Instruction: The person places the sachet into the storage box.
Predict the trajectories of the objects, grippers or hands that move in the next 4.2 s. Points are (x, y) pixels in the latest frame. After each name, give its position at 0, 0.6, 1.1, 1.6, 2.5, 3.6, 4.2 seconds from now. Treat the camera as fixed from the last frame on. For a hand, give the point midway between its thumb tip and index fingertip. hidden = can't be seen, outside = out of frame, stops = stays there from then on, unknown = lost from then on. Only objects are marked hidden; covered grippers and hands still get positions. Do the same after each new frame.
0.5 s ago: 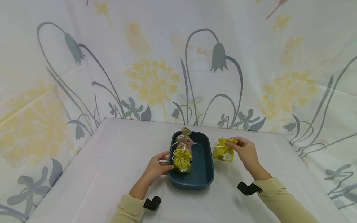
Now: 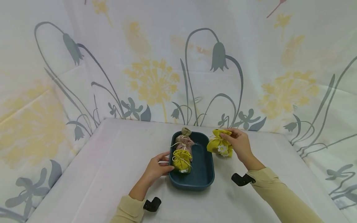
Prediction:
yellow drawstring sachet with white flower: (219, 143) (205, 136) (200, 140) (200, 148) stops
right hand: (222, 132) (208, 126) (202, 131) (202, 138) (211, 139) (225, 153) (237, 149)

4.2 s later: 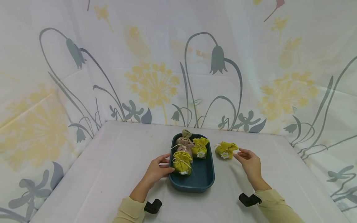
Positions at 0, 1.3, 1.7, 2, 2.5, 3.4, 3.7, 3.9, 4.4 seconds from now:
yellow drawstring sachet with white flower: (225, 150) (223, 152) (222, 156) (222, 153) (221, 150) (203, 153) (199, 156) (198, 158) hidden
right hand: (237, 151) (227, 145) (229, 143) (229, 141) (228, 137) (211, 139) (206, 142) (205, 145) unknown

